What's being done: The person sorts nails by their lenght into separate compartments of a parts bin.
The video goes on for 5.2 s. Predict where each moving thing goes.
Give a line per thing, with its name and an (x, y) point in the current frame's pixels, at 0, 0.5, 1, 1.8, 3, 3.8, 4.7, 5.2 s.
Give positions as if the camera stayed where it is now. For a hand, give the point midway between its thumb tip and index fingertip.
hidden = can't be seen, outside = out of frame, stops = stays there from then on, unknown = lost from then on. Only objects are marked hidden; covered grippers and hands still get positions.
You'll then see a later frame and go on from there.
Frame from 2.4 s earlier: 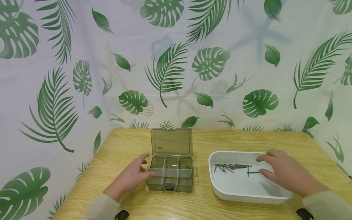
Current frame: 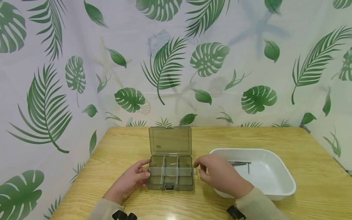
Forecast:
long dark nail: (197, 169) (186, 173) (184, 181) stops
long dark nail: (249, 169) (249, 169) (249, 169) (249, 169) (251, 172) (247, 177) (242, 169) (239, 165)
right hand: (201, 164) (190, 166) (203, 163) (235, 161) (248, 166) (248, 171) (249, 169) (238, 161)

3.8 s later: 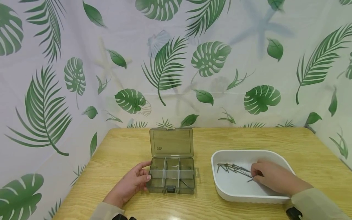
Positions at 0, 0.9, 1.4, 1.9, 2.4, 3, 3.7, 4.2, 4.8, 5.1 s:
long dark nail: (251, 180) (245, 171) (242, 167) (210, 169) (189, 172) (184, 185) stops
right hand: (252, 173) (252, 171) (241, 163) (212, 165) (195, 168) (199, 167) (231, 162) (247, 165) (249, 173) (251, 170)

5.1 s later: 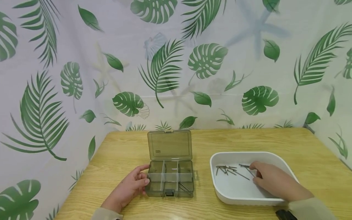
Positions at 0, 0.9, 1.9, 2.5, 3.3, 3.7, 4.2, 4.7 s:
long dark nail: (251, 173) (248, 176) (244, 169) (198, 173) (182, 186) (182, 186) hidden hidden
right hand: (250, 171) (254, 173) (244, 166) (204, 169) (192, 170) (204, 169) (234, 166) (248, 168)

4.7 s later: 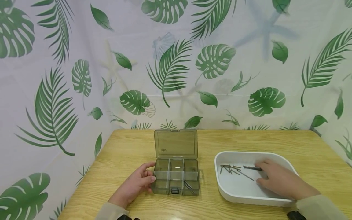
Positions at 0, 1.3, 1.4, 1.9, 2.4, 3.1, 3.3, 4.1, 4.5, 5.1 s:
long dark nail: (253, 168) (259, 172) (255, 171) (233, 165) (207, 164) (193, 160) (193, 160) (190, 172) stops
right hand: (254, 169) (254, 170) (251, 169) (234, 163) (209, 160) (196, 156) (196, 157) (221, 160) (246, 166) (255, 174)

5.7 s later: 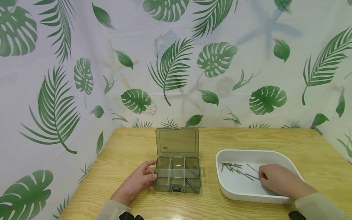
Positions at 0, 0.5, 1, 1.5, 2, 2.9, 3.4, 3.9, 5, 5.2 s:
long dark nail: (253, 177) (251, 172) (238, 165) (215, 163) (198, 159) (191, 171) stops
long dark nail: (253, 169) (253, 169) (253, 169) (253, 169) (253, 169) (253, 169) (253, 169) (253, 169) (254, 178) (255, 179)
right hand: (260, 173) (257, 171) (241, 166) (221, 162) (206, 158) (205, 156) (218, 157) (245, 163) (255, 173) (256, 174)

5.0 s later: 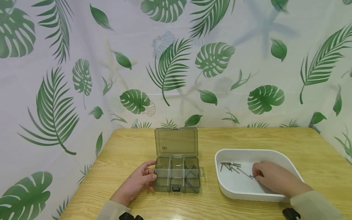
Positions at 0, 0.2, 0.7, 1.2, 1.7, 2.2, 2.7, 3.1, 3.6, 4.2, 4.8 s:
long dark nail: (252, 177) (254, 178) (252, 172) (233, 166) (213, 163) (198, 162) (191, 168) stops
right hand: (254, 172) (255, 173) (251, 168) (233, 161) (214, 159) (202, 158) (197, 157) (204, 156) (221, 159) (244, 166) (245, 168)

